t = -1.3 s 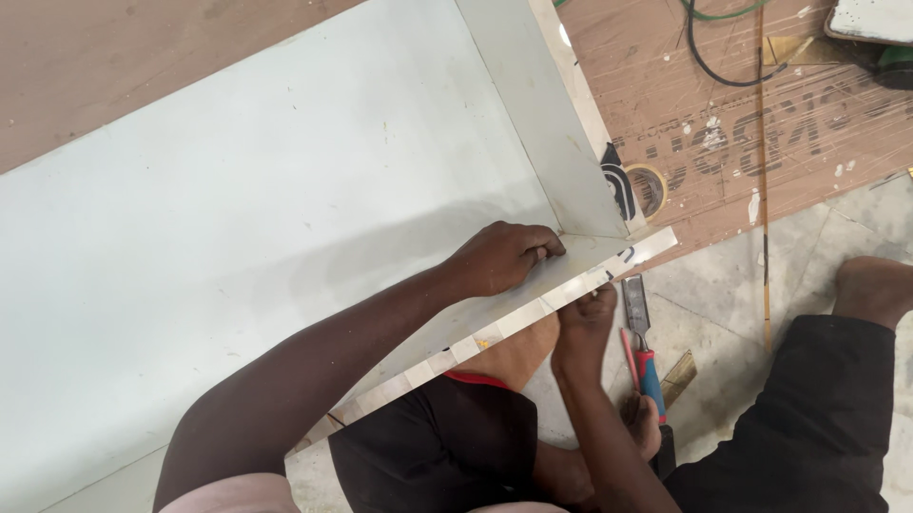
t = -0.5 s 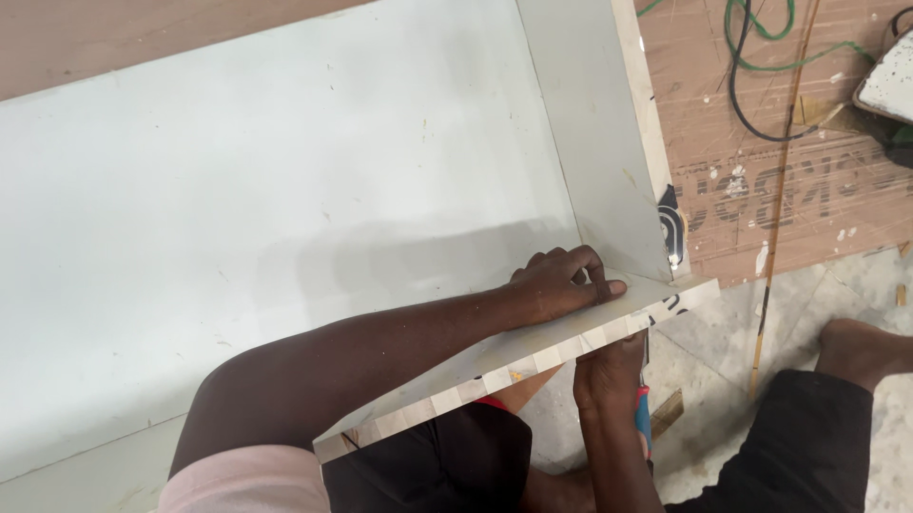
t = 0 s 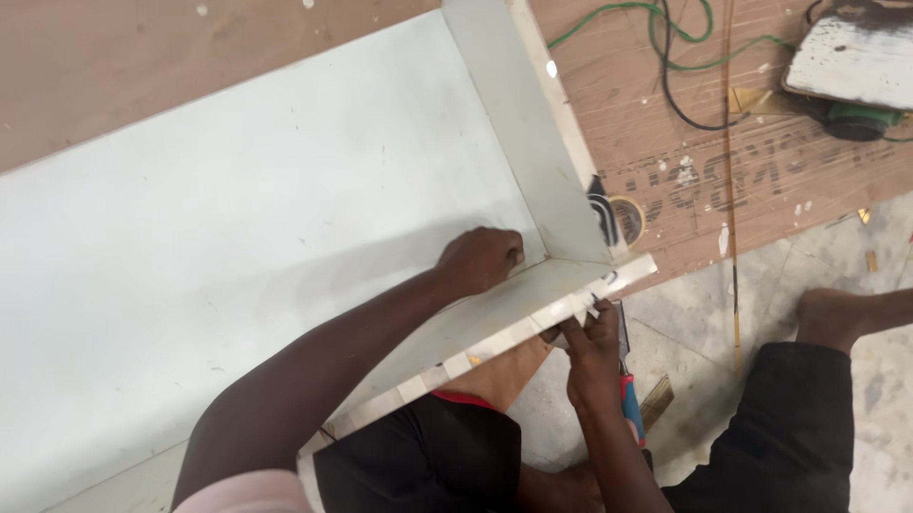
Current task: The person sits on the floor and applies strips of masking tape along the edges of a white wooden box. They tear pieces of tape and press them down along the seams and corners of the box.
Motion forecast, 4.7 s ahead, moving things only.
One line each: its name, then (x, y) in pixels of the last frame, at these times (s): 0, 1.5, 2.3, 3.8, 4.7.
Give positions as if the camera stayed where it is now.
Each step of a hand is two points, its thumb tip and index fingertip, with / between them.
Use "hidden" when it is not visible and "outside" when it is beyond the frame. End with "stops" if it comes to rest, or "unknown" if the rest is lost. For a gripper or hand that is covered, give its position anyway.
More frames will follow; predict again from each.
nearly used-up masking tape roll: (556, 331) (609, 310) (604, 317) (584, 310) (574, 295)
left hand: (522, 258)/(516, 260) (596, 223)/(578, 219) (586, 207)/(567, 209) (557, 221)/(539, 223) (580, 225)/(553, 230)
right hand: (566, 317)/(583, 291) (615, 294)/(603, 272) (609, 296)/(588, 286) (587, 274)/(577, 292) (576, 260)/(568, 276)

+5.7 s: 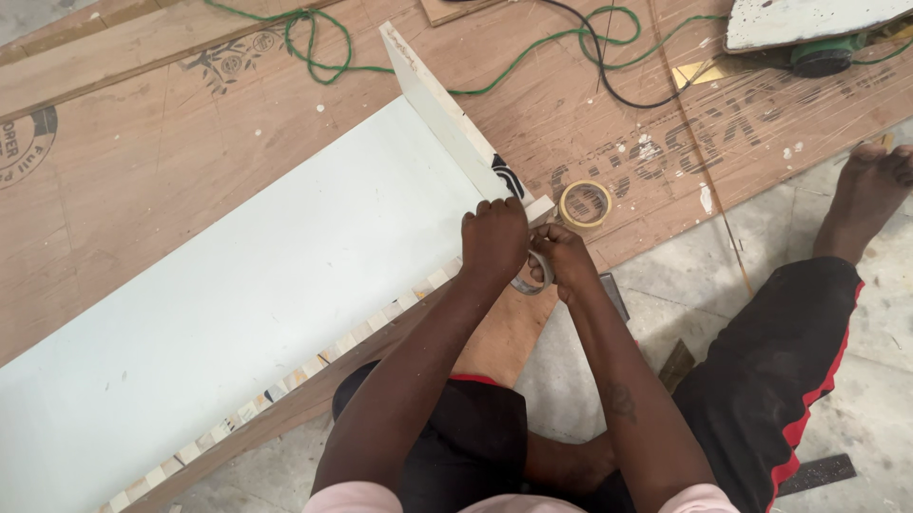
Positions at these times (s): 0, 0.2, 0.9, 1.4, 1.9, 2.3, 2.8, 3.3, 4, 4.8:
nearly used-up masking tape roll: (531, 272) (529, 275) (590, 275) (572, 270) (565, 249) (564, 254) (564, 256) (557, 261) (545, 253) (549, 258)
left hand: (524, 235)/(510, 224) (521, 237)/(511, 225) (558, 239)/(536, 212) (566, 237)/(553, 244) (535, 179)/(525, 184) (531, 180)/(519, 186) (530, 180)/(518, 186) (529, 181)/(518, 184) (538, 199)/(518, 193) (547, 220)/(527, 203)
right hand: (530, 235)/(526, 239) (529, 235)/(526, 236) (582, 274)/(594, 247) (567, 272)/(579, 230) (560, 224)/(561, 220) (560, 226)/(557, 223) (561, 229)/(558, 226) (554, 230)/(553, 232) (544, 224)/(545, 230) (548, 224)/(544, 229)

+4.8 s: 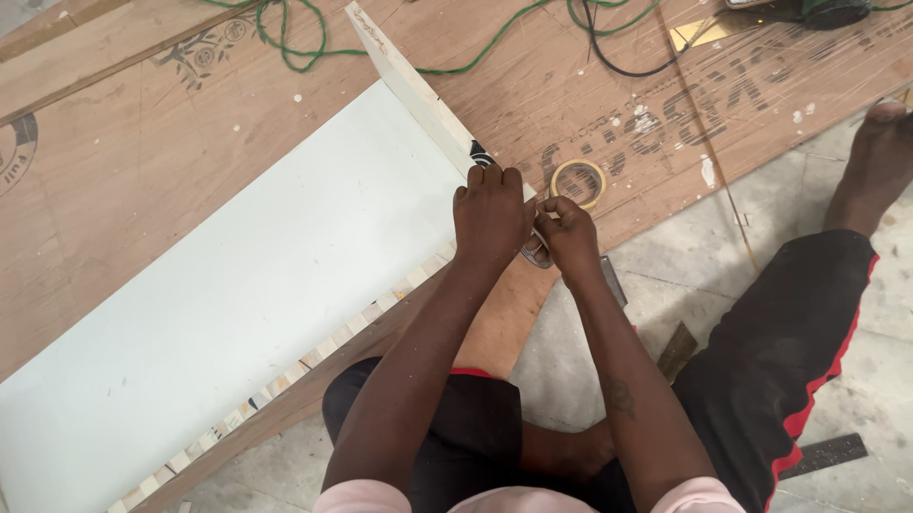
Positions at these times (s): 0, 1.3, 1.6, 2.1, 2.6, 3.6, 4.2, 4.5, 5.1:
nearly used-up masking tape roll: (538, 245) (586, 286) (579, 292) (599, 309) (595, 306) (578, 326) (574, 331) (568, 336) (580, 341)
left hand: (533, 206)/(511, 189) (515, 190)/(516, 182) (523, 190)/(516, 181) (533, 185)/(516, 173) (514, 218)/(483, 184) (468, 295)/(472, 270) (468, 328)/(458, 312) (420, 359)/(422, 346) (402, 324)/(388, 319)
right hand: (535, 210)/(532, 215) (582, 262)/(590, 258) (573, 276)/(579, 266) (597, 295)/(602, 281) (582, 296)/(596, 281) (568, 312)/(577, 296) (562, 321)/(567, 304) (557, 322)/(560, 308) (571, 326)/(574, 313)

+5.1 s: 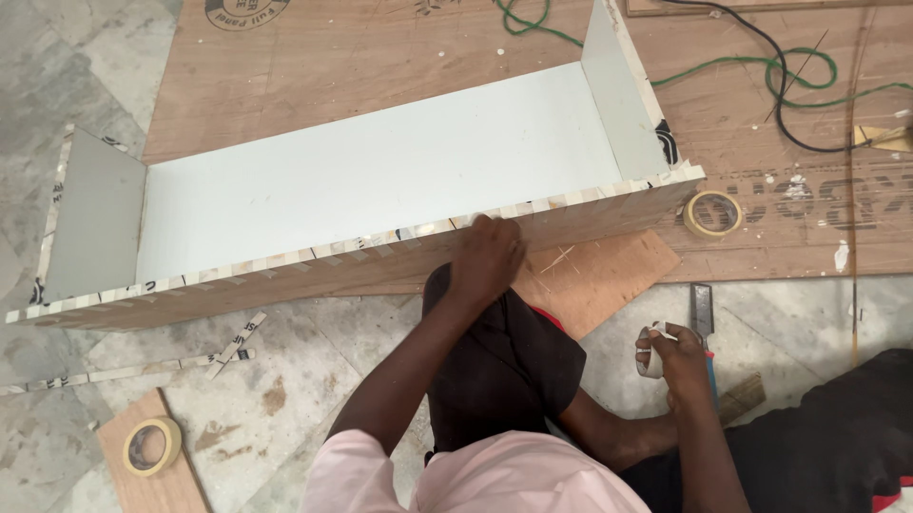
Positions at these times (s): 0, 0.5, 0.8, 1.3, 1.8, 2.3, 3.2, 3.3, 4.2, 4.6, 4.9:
nearly used-up masking tape roll: (652, 351) (642, 350) (634, 348) (638, 350) (645, 355) (650, 362) (672, 378) (671, 380) (669, 364) (665, 372) (661, 371)
left hand: (522, 248)/(512, 238) (520, 225)/(507, 211) (518, 231)/(511, 209) (538, 274)/(556, 244) (538, 282)/(533, 273) (443, 245)/(438, 271) (428, 236)/(431, 257) (430, 238)/(429, 259) (364, 293)/(365, 295) (286, 260)/(298, 276) (312, 276)/(323, 295)
right hand: (652, 332)/(656, 326) (641, 331)/(645, 324) (632, 330)/(638, 323) (637, 332)/(639, 326) (643, 335)/(646, 330) (648, 342)/(650, 337) (676, 363)/(675, 357) (674, 362)/(673, 355) (672, 355)/(677, 347) (667, 356)/(675, 350) (660, 357)/(666, 351)

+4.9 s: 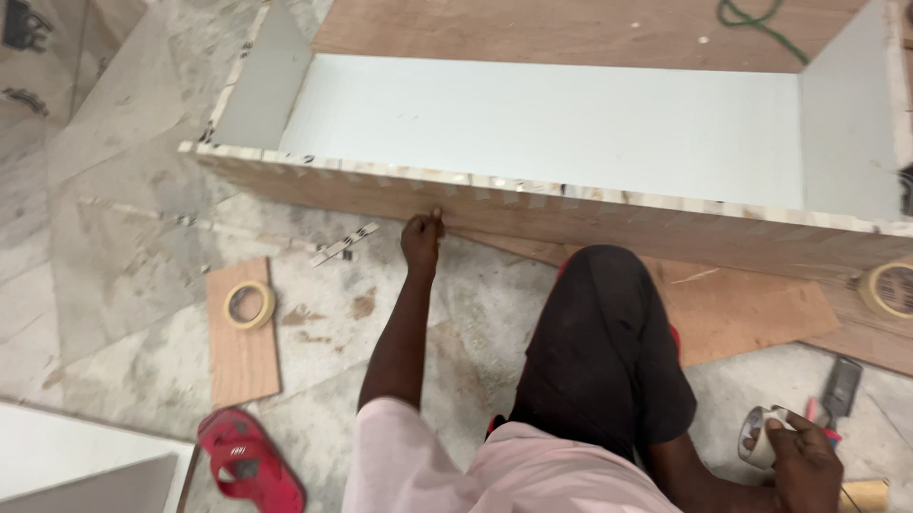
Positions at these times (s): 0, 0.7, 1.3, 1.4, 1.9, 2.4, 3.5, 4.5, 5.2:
nearly used-up masking tape roll: (763, 436) (725, 356) (738, 377) (734, 343) (750, 304) (731, 305) hidden hidden hidden
left hand: (438, 206)/(440, 228) (709, 380)/(694, 308) (753, 383)/(758, 361) (739, 356)/(747, 339) (723, 336)/(740, 315) (400, 302)/(379, 282) (340, 317)/(294, 325) (357, 221)/(309, 204) (362, 266)/(379, 280)
right hand: (770, 422)/(777, 418) (725, 378)/(743, 354) (733, 427)/(745, 416) (770, 444)/(788, 435) (809, 456)/(825, 454) (829, 355)/(849, 342) (555, 250)/(555, 237) (562, 224)/(570, 211) (543, 210)/(546, 201)

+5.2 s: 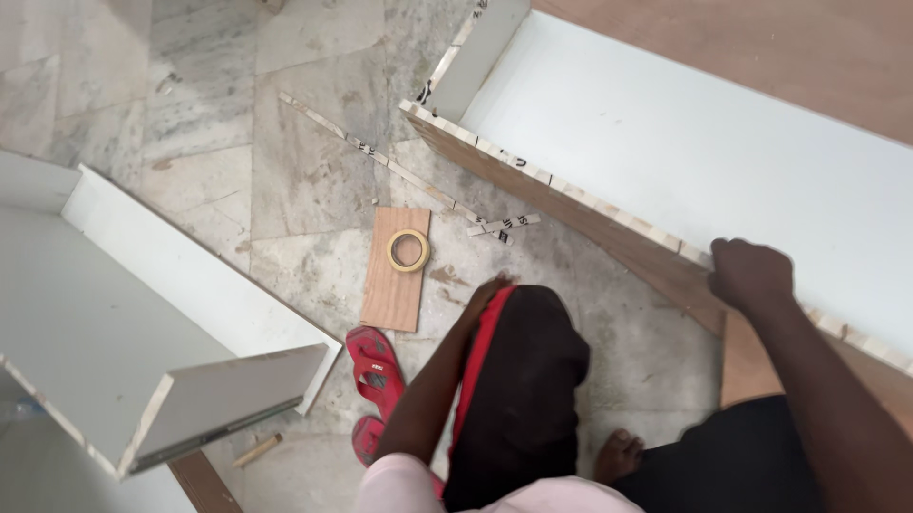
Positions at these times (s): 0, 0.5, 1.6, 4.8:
left hand: (515, 259)/(522, 271) (461, 216)/(441, 195) (441, 155)/(411, 134) (611, 198)/(614, 182)
right hand: (717, 274)/(724, 264) (699, 276)/(711, 266) (733, 306)/(745, 291) (697, 275)/(709, 262)

